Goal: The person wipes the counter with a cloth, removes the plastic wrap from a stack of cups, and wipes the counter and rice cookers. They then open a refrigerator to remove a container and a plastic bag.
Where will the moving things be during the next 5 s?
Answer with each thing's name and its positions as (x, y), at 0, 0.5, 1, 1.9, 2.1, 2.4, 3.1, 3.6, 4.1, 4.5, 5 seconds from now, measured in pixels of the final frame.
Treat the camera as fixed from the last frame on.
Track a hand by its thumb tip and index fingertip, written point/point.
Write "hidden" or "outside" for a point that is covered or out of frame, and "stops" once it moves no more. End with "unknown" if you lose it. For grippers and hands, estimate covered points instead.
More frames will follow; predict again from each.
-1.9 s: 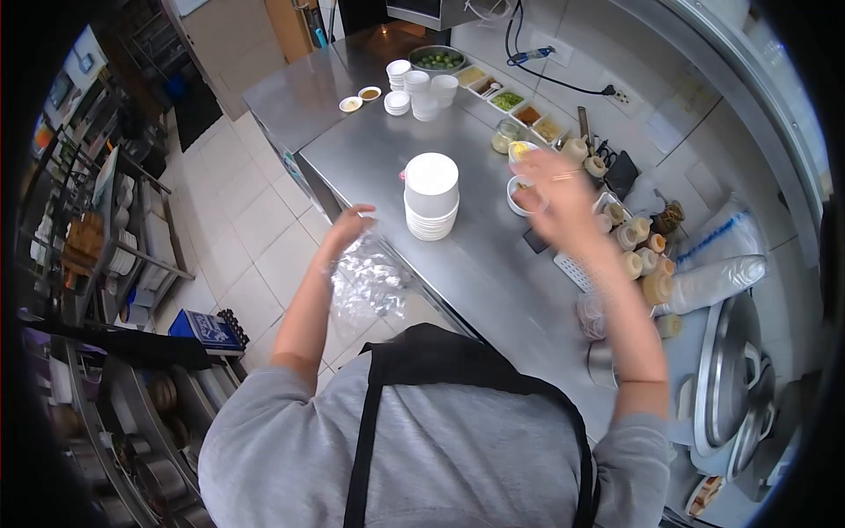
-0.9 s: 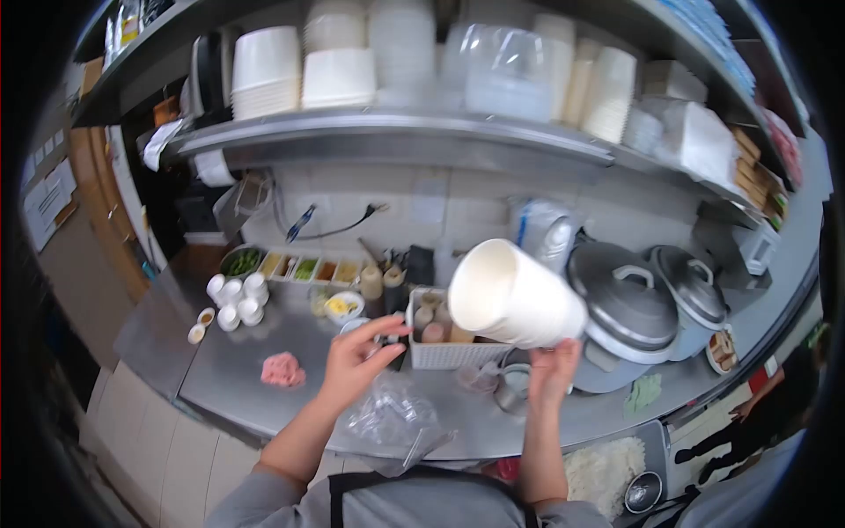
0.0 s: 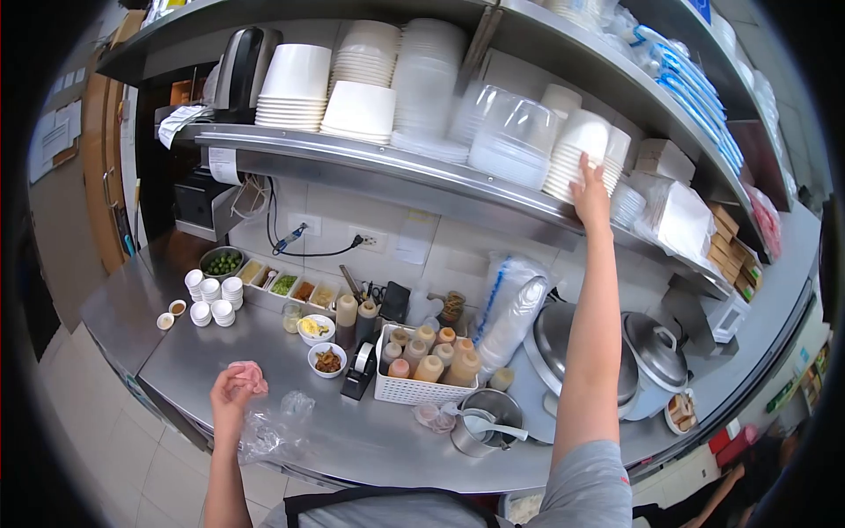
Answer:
clear plastic wrap: (277, 429) (277, 429) (357, 412) (357, 418) (340, 430) (296, 452) (208, 488) (216, 435) (293, 448) (374, 455) (308, 467)
pink cloth: (251, 378) (251, 378) (251, 378) (251, 378) (251, 378) (251, 378) (239, 371) (306, 427) (425, 464) (568, 464) (448, 480)
left hand: (253, 383)/(246, 366) (274, 376)/(265, 354) (367, 418)/(369, 378) (353, 425)/(342, 399) (347, 426)/(335, 402) (291, 438)/(284, 439) (191, 462)/(188, 471) (209, 410)/(200, 416) (297, 424)/(286, 429) (374, 431)/(366, 436) (297, 445)/(291, 452)
right hand: (570, 177)/(585, 154) (472, 276)/(475, 242) (351, 397)/(347, 391) (377, 401)/(379, 391) (335, 443)/(334, 423) (331, 457)/(322, 454) (245, 359)/(242, 360) (295, 439)/(296, 415) (416, 476)/(418, 455) (560, 454)/(572, 445) (437, 491)/(429, 477)

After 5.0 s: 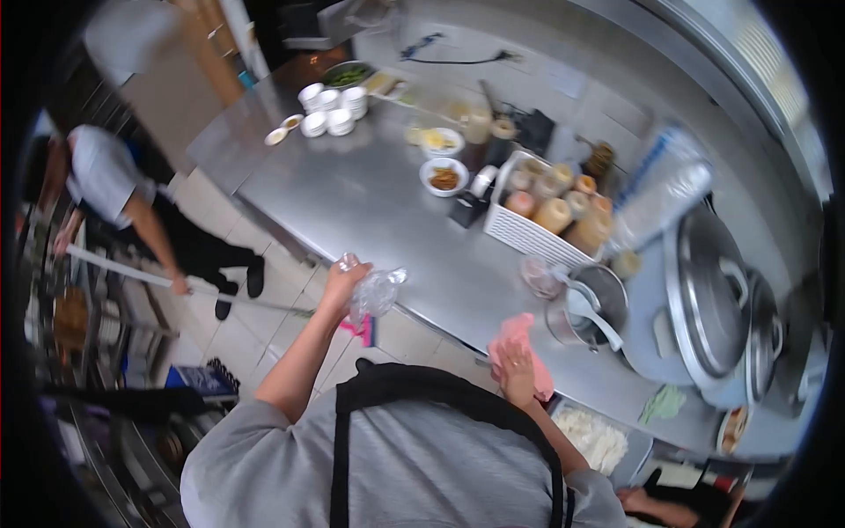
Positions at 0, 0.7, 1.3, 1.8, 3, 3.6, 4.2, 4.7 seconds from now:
clear plastic wrap: (374, 290) (210, 318) (194, 274) hidden (147, 185) (143, 155) (139, 131) (120, 141)
pink cloth: (519, 356) (359, 255) (266, 190) (234, 176) (201, 137) (237, 103) (172, 118) (123, 140)
left hand: (368, 262)/(358, 269) (201, 305)/(196, 314) (183, 263)/(180, 269) unknown

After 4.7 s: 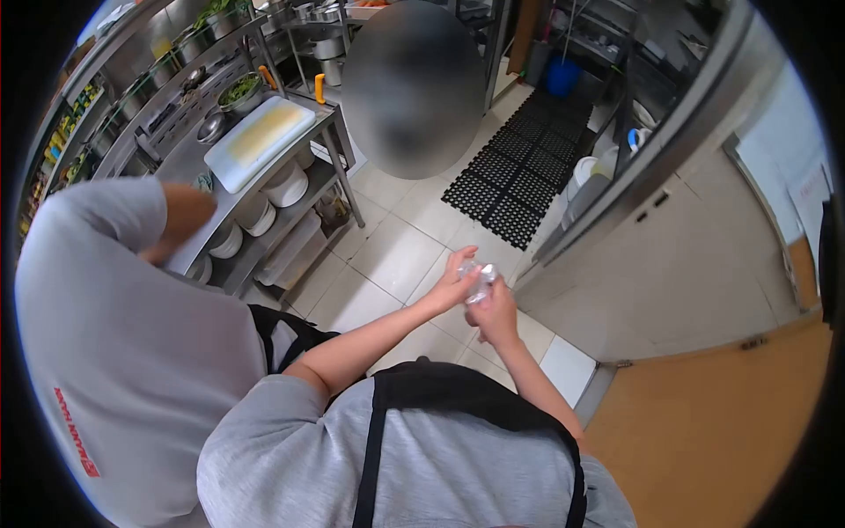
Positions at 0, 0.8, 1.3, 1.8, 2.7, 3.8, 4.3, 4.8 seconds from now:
clear plastic wrap: (479, 281) (402, 135) (381, 72) (373, 65) (394, 82) hidden hidden hidden
pink cloth: (478, 317) (461, 137) hidden hidden hidden (388, 179) (329, 176) (311, 200)
left hand: (481, 274)/(472, 250) (406, 131)/(401, 131) (380, 67)/(379, 71) (376, 59)/(370, 64) (392, 83)/(388, 87) (469, 122)/(472, 128) (464, 165)/(468, 172) (401, 230)/(403, 241)
right hand: (465, 298)/(488, 266) (455, 120)/(451, 121) (531, 174)/(533, 173) (501, 116)/(505, 117) (476, 121)/(481, 128) (387, 180)/(386, 181) (325, 190)/(326, 192) (305, 205)/(309, 211)

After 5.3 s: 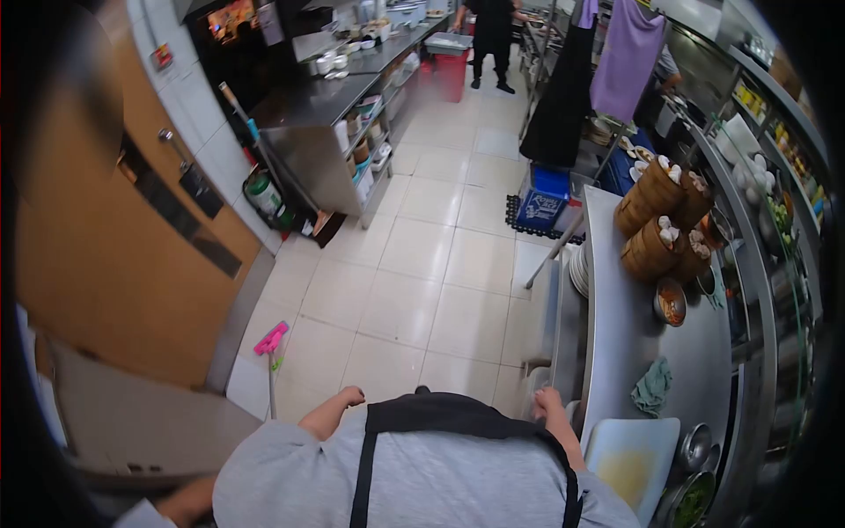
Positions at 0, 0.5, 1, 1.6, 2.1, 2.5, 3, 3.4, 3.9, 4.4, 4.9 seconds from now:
pink cloth: (540, 403) (528, 283) (509, 190) (491, 139) (479, 109) (404, 55) (373, 40) (386, 51) (392, 43) stops
left hand: (363, 396)/(363, 393) (411, 272)/(409, 271) (390, 234)/(385, 236) (402, 128)/(399, 128) (422, 101)/(420, 103) (406, 56)/(411, 57) (381, 39)/(377, 39) (398, 51)/(389, 47) (405, 43)/(399, 39) (406, 38)/(402, 34) (399, 38)/(393, 35)
right hand: (535, 388)/(537, 389) (545, 359)/(544, 357) (510, 184)/(511, 188) (517, 201)/(521, 203) (475, 105)/(475, 107) (413, 54)/(407, 49) (477, 101)/(481, 104) (475, 83)/(477, 85) (443, 65)/(442, 66) (459, 73)/(461, 75) (439, 60)/(439, 62)

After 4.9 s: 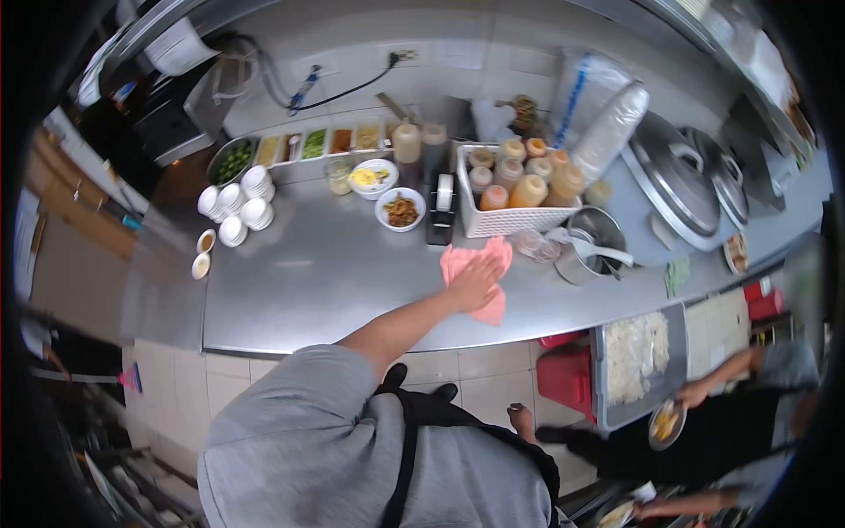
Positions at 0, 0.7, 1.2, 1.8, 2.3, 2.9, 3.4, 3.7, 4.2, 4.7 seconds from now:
pink cloth: (477, 277) (281, 269) (304, 207) (357, 306) (521, 322) (584, 308) (624, 297) (635, 298) (645, 295) (676, 299)
light green cloth: (677, 275) (677, 275) (677, 275) (677, 275) (677, 275) (677, 275) (677, 275) (680, 272) (682, 256) (682, 256)
left hand: (494, 288)/(500, 261) (301, 255)/(285, 238) (320, 199)/(312, 179) (366, 335)/(381, 306) (524, 352)/(551, 335) unknown
right hand: (506, 406)/(511, 402) (489, 389)/(494, 387) (469, 405)/(478, 402) (478, 447)/(484, 447) (489, 484)/(491, 484) (521, 465)/(522, 465) (635, 360)/(637, 356) (675, 292)/(679, 291) (680, 290)/(676, 284) (673, 306)/(673, 297)

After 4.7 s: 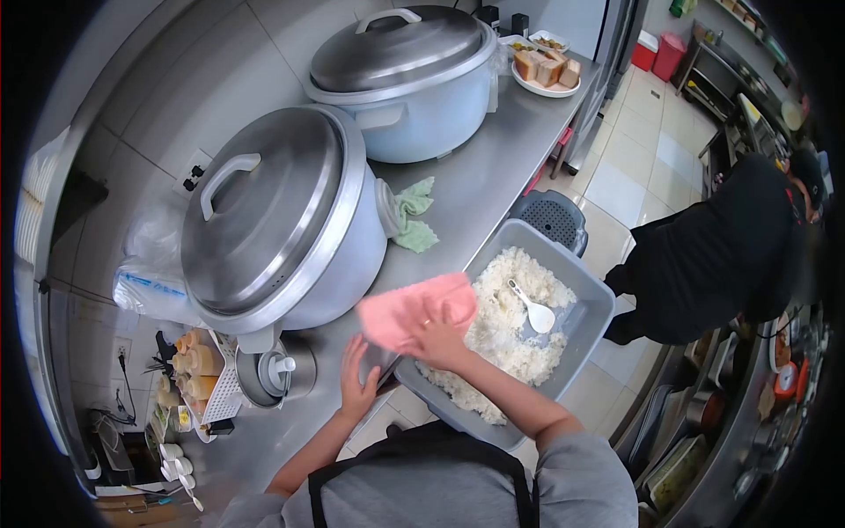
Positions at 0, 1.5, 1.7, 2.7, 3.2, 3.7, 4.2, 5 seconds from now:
pink cloth: (416, 312) (422, 222) (409, 280) (261, 489) (241, 487) (209, 463) stops
light green cloth: (415, 215) (381, 362) (338, 430) outside outside outside (189, 526) outside
left hand: (384, 368)/(368, 340) (361, 407)/(364, 400) (309, 445)/(308, 437) outside outside outside outside/(172, 524) outside/(180, 515)
right hand: (412, 330)/(413, 309) (385, 231)/(383, 208) (374, 283)/(378, 257) (244, 483)/(242, 478) (245, 504)/(223, 486) (207, 473)/(190, 457) (195, 527)/(194, 520) outside

